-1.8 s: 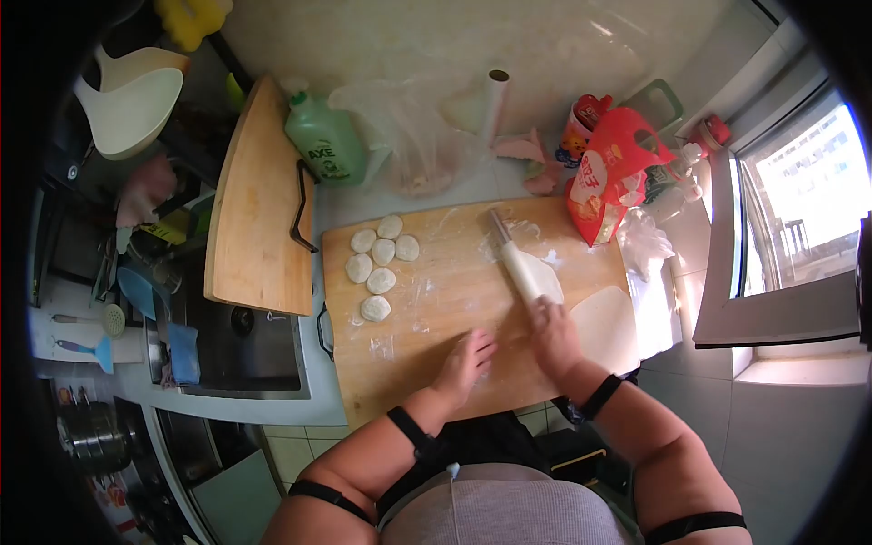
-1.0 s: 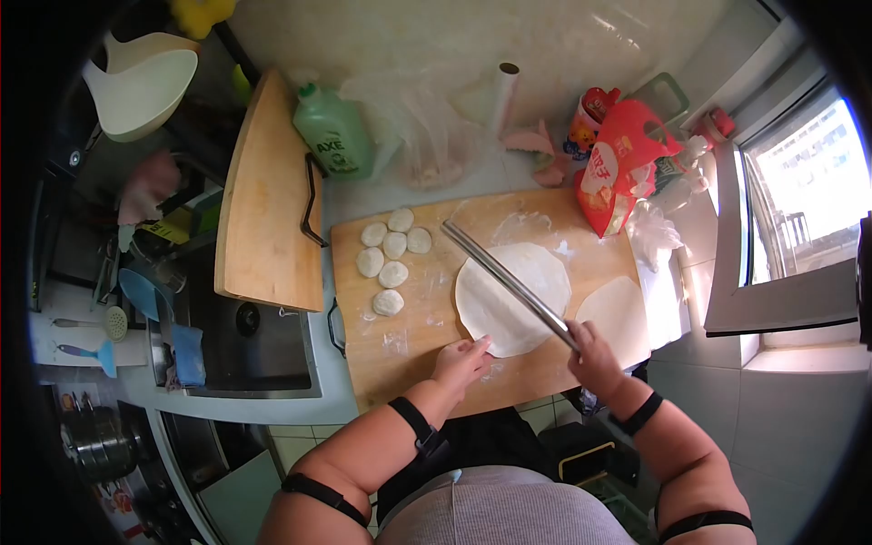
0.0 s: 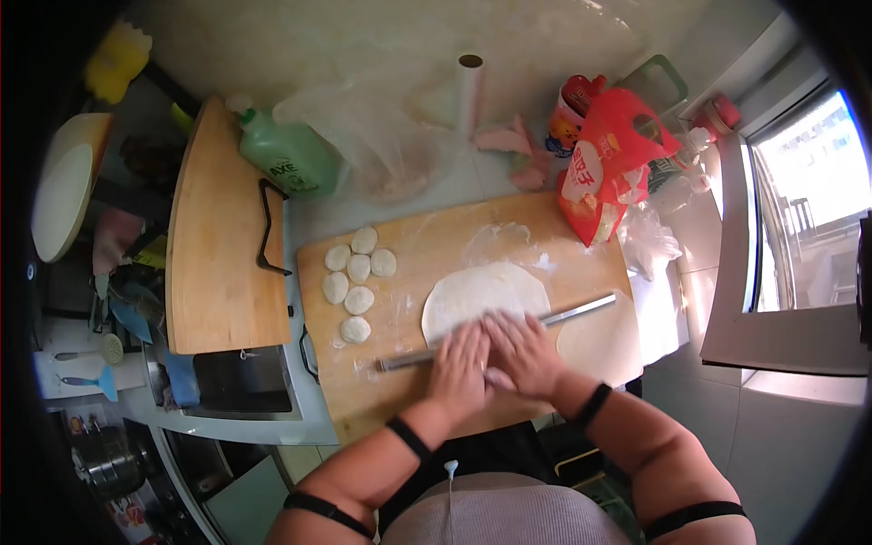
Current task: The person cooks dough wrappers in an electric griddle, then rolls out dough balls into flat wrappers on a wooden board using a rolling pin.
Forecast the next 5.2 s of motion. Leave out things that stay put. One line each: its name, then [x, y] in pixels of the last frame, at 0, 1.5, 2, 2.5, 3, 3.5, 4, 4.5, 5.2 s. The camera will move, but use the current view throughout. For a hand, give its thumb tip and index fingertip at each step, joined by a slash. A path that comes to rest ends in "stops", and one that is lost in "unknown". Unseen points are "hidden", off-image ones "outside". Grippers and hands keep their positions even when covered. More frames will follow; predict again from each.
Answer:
metal rolling pin: [497, 331] [493, 294] [486, 335] [437, 350] [477, 345] [488, 309] [499, 350] [497, 353] [476, 295]
large flat dough wrapper: [486, 307] [486, 288] [500, 311] [474, 325] [475, 322] [479, 298] [475, 317] [472, 317] [466, 292]
left hand: [492, 372]/[485, 330] [483, 320]/[475, 277] [434, 364]/[461, 360] [416, 363]/[455, 367] [469, 370]/[473, 373] [479, 286]/[468, 262] [497, 389]/[488, 349] [495, 385]/[490, 345] [457, 315]/[439, 272]
right hand: [488, 372]/[489, 321] [517, 307]/[496, 280] [498, 383]/[488, 355] [473, 432]/[474, 389] [560, 357]/[538, 345] [503, 297]/[491, 268] [489, 392]/[493, 339] [488, 387]/[494, 336] [480, 314]/[469, 270]

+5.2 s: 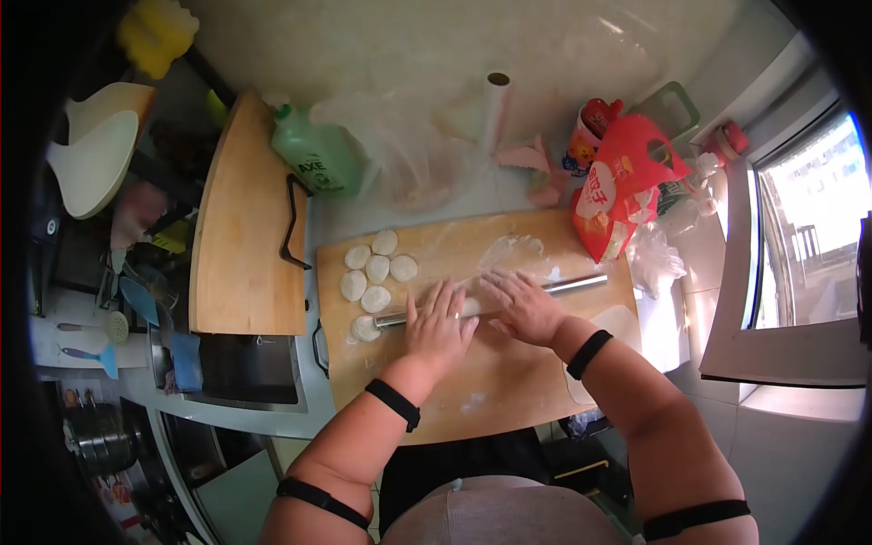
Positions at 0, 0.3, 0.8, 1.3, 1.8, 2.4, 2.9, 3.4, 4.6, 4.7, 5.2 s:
metal rolling pin: [490, 301] [516, 311] [461, 349] [505, 314] [537, 294] [528, 317] [515, 323] [507, 323] [500, 317] [499, 304] [496, 290]
large flat dough wrapper: [481, 298] [498, 300] [502, 319] [505, 317] [506, 315] [508, 317] [494, 314] [488, 314] [489, 294] [486, 283] [482, 279]
left hand: [471, 319]/[457, 277] [499, 340]/[489, 299] [430, 355]/[465, 357] [475, 361]/[475, 363] [479, 357]/[481, 328] [471, 381]/[483, 358] [436, 364]/[444, 346] [453, 374]/[458, 365] [491, 316]/[486, 280] [488, 283]/[473, 249] [475, 277]/[462, 238]
right hand: [492, 320]/[485, 278] [534, 324]/[514, 302] [480, 411]/[489, 371] [574, 377]/[566, 351] [583, 391]/[585, 360] [603, 371]/[594, 351] [592, 332]/[579, 324] [582, 320]/[567, 313] [488, 315]/[499, 274] [481, 284]/[499, 245] [482, 278]/[494, 238]

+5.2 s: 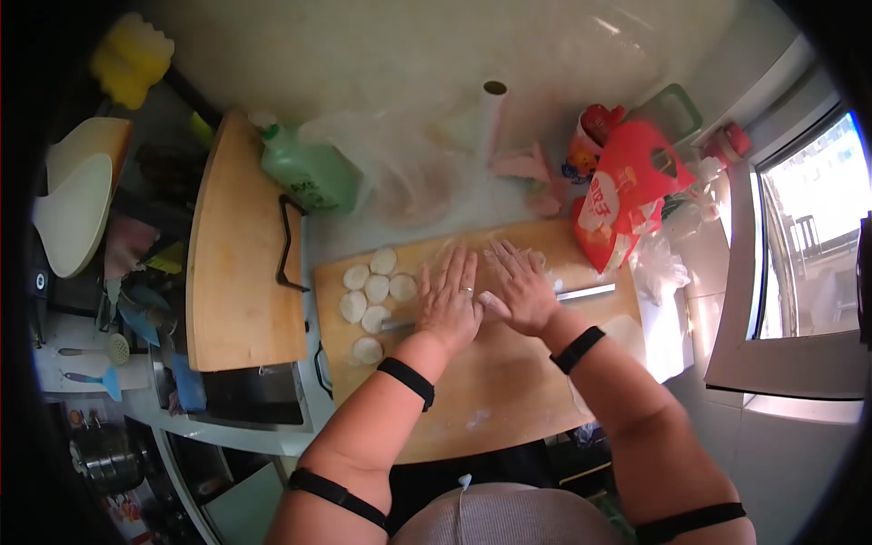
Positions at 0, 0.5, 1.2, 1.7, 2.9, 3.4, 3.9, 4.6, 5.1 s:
metal rolling pin: [499, 308] [527, 308] [461, 348] [512, 356] [519, 372] [519, 379] [508, 319] [456, 365] [511, 330]
large flat dough wrapper: [484, 296] [523, 298] [501, 338] [503, 332] [503, 335] [503, 339] [496, 305] [497, 338] [498, 335]
left hand: [477, 295]/[462, 256] [524, 388]/[518, 350] [440, 376]/[469, 383] [494, 379]/[502, 387] [521, 411]/[516, 371] [520, 427]/[514, 387] [500, 351]/[488, 305] [440, 385]/[481, 388] [484, 384]/[481, 388]
right hand: [484, 296]/[494, 254] [548, 333]/[536, 309] [496, 422]/[499, 392] [580, 347]/[561, 336] [514, 415]/[522, 364] [519, 409]/[523, 359] [535, 327]/[512, 308] [481, 424]/[486, 396] [578, 403]/[570, 380]

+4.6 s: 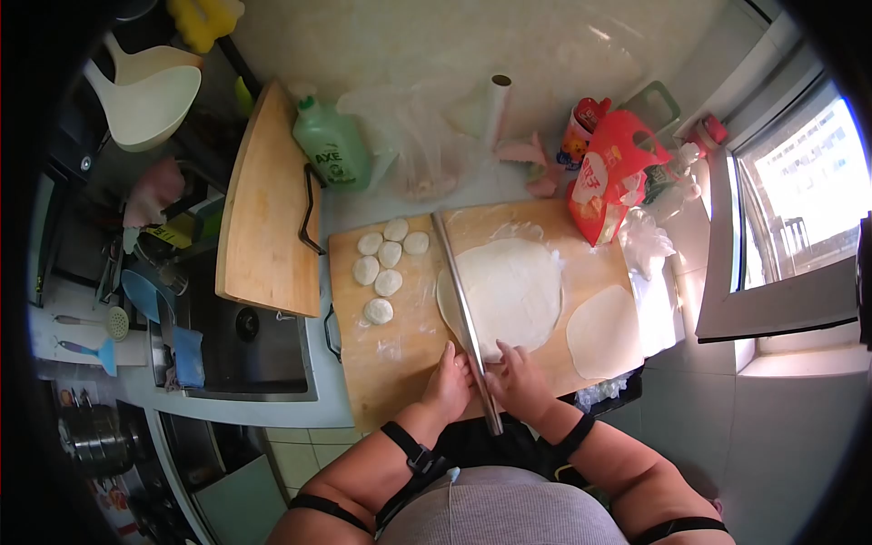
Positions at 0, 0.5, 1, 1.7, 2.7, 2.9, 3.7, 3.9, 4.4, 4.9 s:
metal rolling pin: [465, 320] [514, 291] [514, 301] [516, 305] [517, 265] [540, 269] [469, 315] [504, 301] [520, 301] [523, 296]
large flat dough wrapper: [501, 297] [502, 299] [509, 274] [505, 274] [503, 261] [530, 265] [506, 296] [505, 297] [505, 295] [510, 272]
left hand: [448, 341]/[486, 348] [489, 344]/[486, 351] [479, 271]/[495, 272] [508, 307]/[502, 271] [521, 280]/[511, 245] [517, 331]/[509, 308] [443, 324]/[474, 340] [478, 338]/[476, 344] [480, 338]/[477, 346] [462, 280]/[475, 284]
right hand: [488, 379]/[493, 351] [579, 360]/[570, 336] [588, 298]/[570, 284] [501, 301]/[515, 264] [540, 278]/[523, 257] [566, 289]/[555, 270] [506, 387]/[504, 353] [567, 365]/[559, 335] [590, 339]/[576, 319] [583, 290]/[564, 276]

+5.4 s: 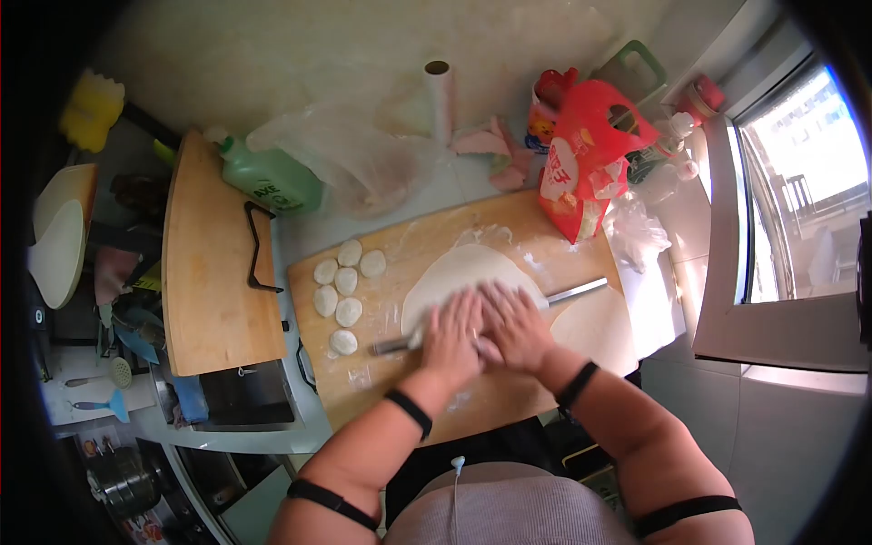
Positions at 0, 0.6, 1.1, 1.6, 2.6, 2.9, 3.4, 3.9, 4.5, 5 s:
metal rolling pin: [490, 316] [496, 349] [479, 281] [507, 301] [484, 328] [482, 334] [485, 327] [483, 328] [474, 291] [475, 339]
large flat dough wrapper: [474, 292] [471, 308] [465, 274] [509, 292] [474, 330] [469, 319] [472, 301] [470, 299] [463, 282] [480, 309]
left hand: [483, 340]/[475, 298] [493, 395]/[486, 355] [465, 310]/[448, 268] [476, 384]/[475, 363] [452, 378]/[452, 377] [455, 360]/[472, 363] [480, 344]/[472, 305] [477, 333]/[467, 297] [469, 315]/[455, 273] [424, 369]/[448, 366]
right hand: [477, 343]/[482, 295] [491, 394]/[493, 340] [505, 292]/[484, 266] [526, 343]/[524, 313] [560, 372]/[548, 349] [553, 324]/[531, 315] [468, 344]/[474, 297] [470, 333]/[479, 285] [503, 295]/[484, 270] [498, 371]/[488, 347]

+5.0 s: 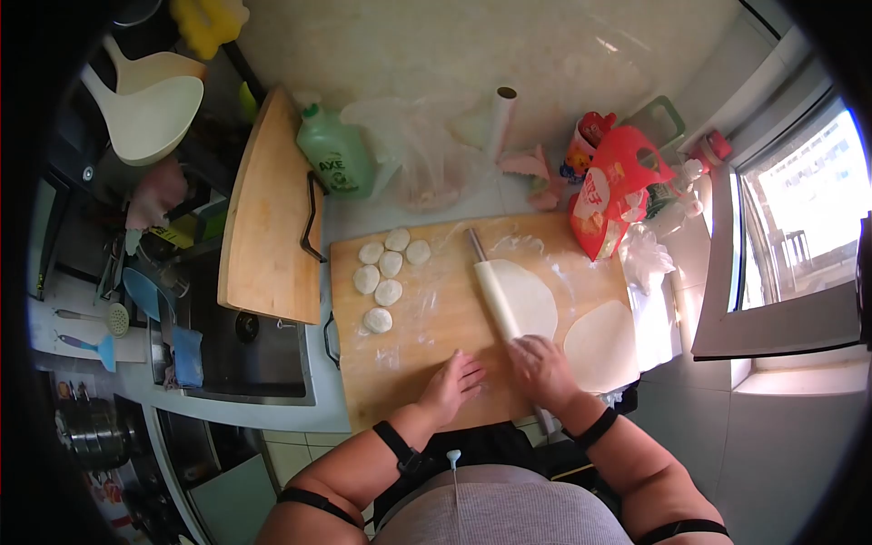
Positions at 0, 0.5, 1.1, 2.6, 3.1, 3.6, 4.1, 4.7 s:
metal rolling pin: [508, 327] [462, 333] [499, 334] [499, 291] [544, 300] [460, 352] [490, 309] [547, 287]
large flat dough wrapper: [516, 301] [490, 325] [492, 313] [491, 284] [536, 294] [492, 330] [485, 333] [486, 334]
left hand: [459, 350]/[475, 355] [437, 353]/[466, 366] [488, 361]/[496, 366] [487, 316]/[479, 276] [500, 361]/[496, 340] [434, 353]/[467, 363] [455, 369]/[459, 373] [468, 375]/[460, 333]
right hand: [525, 359]/[520, 335] [490, 413]/[492, 381] [573, 331]/[554, 323] [514, 302]/[502, 276] [577, 330]/[568, 308] [470, 410]/[481, 373] [520, 396]/[524, 355] [549, 363]/[564, 326]

